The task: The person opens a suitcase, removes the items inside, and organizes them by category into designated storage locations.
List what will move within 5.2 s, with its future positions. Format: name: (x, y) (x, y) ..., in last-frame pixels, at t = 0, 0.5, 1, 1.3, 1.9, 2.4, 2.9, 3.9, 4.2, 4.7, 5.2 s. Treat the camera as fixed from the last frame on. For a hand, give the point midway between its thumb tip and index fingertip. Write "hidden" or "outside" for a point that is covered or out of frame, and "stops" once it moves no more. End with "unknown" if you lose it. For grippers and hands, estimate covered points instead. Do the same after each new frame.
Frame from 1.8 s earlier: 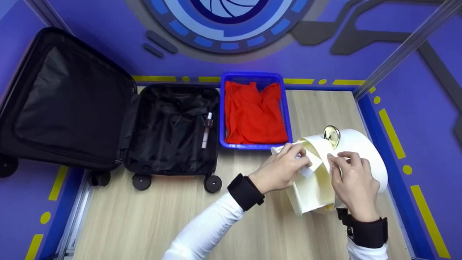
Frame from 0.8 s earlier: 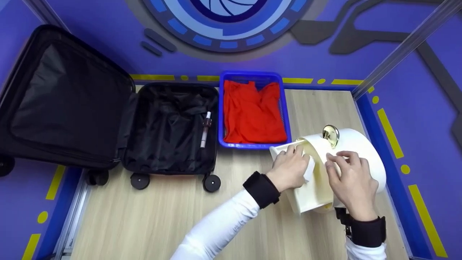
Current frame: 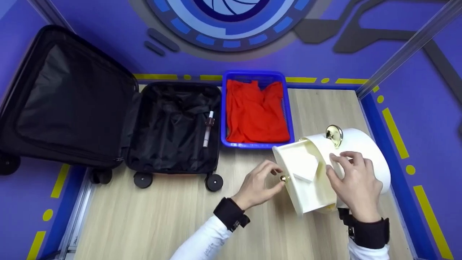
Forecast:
left hand: (284, 179) (287, 182) (302, 179) (310, 176) (314, 173) (306, 177) (307, 179) (285, 187) (283, 188) (276, 177) (231, 131)

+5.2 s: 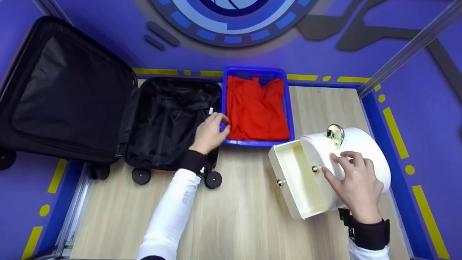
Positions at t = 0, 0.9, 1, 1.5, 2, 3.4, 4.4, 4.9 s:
left hand: (231, 128) (216, 141) (215, 141) (214, 146) (214, 134) (306, 182) (304, 188) (288, 169)

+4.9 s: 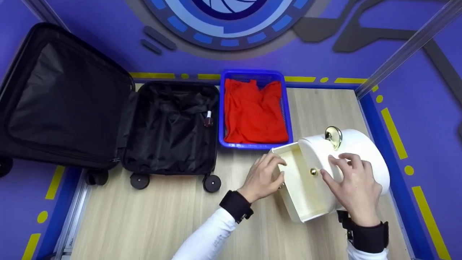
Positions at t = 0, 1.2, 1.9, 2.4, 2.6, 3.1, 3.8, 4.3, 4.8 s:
left hand: (286, 172) (290, 186) (305, 180) (304, 179) (305, 179) (296, 183) (297, 183) (294, 185) (282, 189)

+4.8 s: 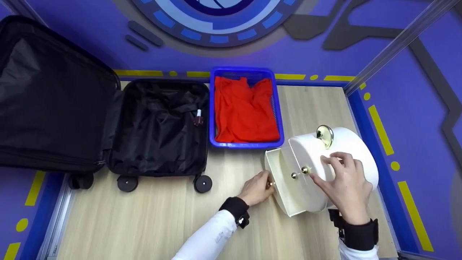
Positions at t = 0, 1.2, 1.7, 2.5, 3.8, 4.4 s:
red nail polish bottle with white cap: (199, 119) (199, 119) (199, 119) (199, 120) (231, 139) hidden
left hand: (274, 187) (253, 165) (216, 121) (207, 129) (238, 147) (282, 182)

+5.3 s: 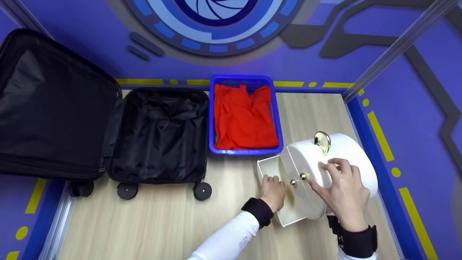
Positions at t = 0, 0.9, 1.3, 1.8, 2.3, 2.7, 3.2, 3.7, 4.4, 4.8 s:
left hand: (283, 194) (265, 191) (268, 197) (272, 194) (278, 192) (282, 190) (285, 188) (287, 187) (262, 193) (234, 190)
right hand: (318, 177) (317, 176) (317, 177) (318, 177) (317, 177) (317, 177) (316, 177) (316, 177) (313, 172) (301, 171)

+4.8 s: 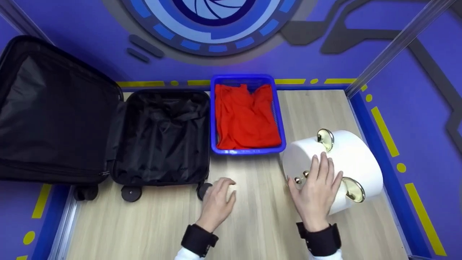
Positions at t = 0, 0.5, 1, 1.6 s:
white drawer organizer with gold ears: (332, 171) (332, 169) (331, 142) (320, 109)
left hand: (237, 190) (219, 186) stops
right hand: (305, 169) (312, 164) (326, 150) (334, 111)

